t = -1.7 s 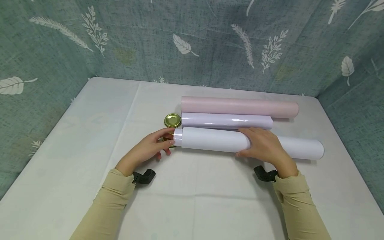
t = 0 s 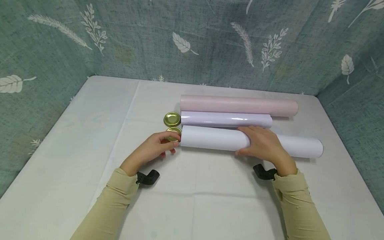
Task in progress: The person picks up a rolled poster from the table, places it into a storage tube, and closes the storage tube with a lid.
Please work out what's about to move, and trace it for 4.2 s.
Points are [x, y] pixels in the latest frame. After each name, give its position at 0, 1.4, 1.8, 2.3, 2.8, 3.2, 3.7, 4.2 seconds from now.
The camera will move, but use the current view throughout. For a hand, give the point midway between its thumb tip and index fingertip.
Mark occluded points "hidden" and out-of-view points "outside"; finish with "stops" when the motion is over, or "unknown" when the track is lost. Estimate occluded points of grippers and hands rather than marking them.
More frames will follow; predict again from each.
left hand: [173, 142] [163, 130] [161, 127] [167, 136] [168, 138] stops

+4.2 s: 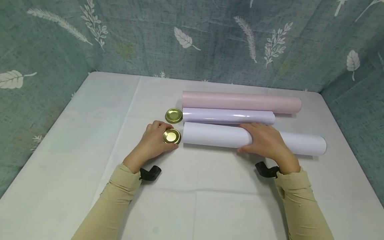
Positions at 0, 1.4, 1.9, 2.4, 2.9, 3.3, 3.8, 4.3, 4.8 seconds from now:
round gold metal lid: [172, 136] [165, 128] [166, 128] [171, 125] [176, 127] [177, 128] [178, 127] [180, 132] [182, 132]
left hand: [167, 136] [161, 128] [162, 132] [162, 129] [166, 130] [166, 131] [166, 130] [172, 138] [173, 140]

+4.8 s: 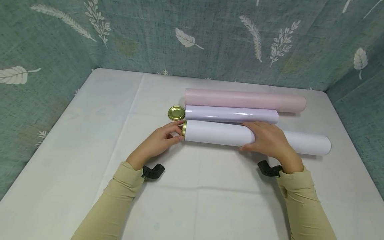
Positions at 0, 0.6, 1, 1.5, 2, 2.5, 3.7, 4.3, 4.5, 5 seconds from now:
white storage tube: [257, 138] [255, 139] [255, 139] [254, 140] [254, 141] [254, 140] [249, 145] stops
round gold metal lid: [184, 130] [182, 132] [182, 133] [182, 135] [182, 136] [182, 135] [179, 139] [178, 138] [178, 139] [176, 143]
left hand: [176, 138] [175, 138] [175, 130] [176, 133] [176, 134] [177, 134] [173, 137] [174, 136] [174, 136] [169, 126]
right hand: [234, 137] [233, 139] [233, 140] [232, 140] [231, 141] [231, 141] [228, 143] stops

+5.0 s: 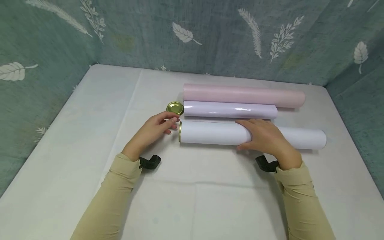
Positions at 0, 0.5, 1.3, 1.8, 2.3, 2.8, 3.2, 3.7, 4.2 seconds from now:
rolled glossy lavender poster: [230, 110] [230, 110] [232, 114] [228, 114] [216, 113] [212, 113] [214, 113] [211, 113] [202, 111]
pink storage tube: [244, 95] [244, 95] [244, 95] [244, 95] [244, 95] [244, 95] [244, 95] [248, 100] [249, 104]
left hand: [170, 119] [171, 112] [179, 113] [175, 110] [163, 104] [161, 98] [162, 102] [157, 96] [146, 89]
right hand: [230, 135] [230, 134] [230, 136] [231, 131] [231, 119] [227, 92] [228, 88] [228, 98] [226, 102]

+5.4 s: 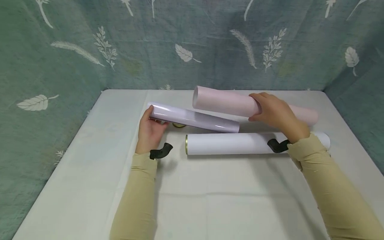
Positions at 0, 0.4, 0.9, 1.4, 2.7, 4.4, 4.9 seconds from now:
rolled glossy lavender poster: [194, 119] [191, 119] [190, 118] [181, 120] [170, 119] [153, 114] [152, 113]
pink storage tube: [256, 107] [256, 113] [256, 114] [260, 115] [258, 116] hidden [260, 116]
left hand: [146, 105] [145, 106] [144, 105] [141, 109] [144, 112] [129, 114] [128, 113]
right hand: [241, 109] [244, 115] [244, 115] [244, 117] [244, 119] unknown

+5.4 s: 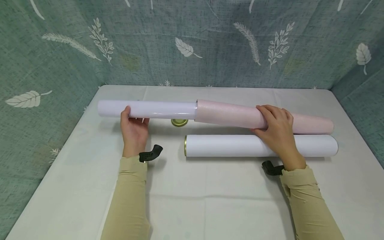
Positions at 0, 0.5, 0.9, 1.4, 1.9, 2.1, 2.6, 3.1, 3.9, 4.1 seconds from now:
rolled glossy lavender poster: [149, 109] [149, 109] [152, 109] [152, 110] [156, 109] [159, 108] [162, 109] [164, 109] stops

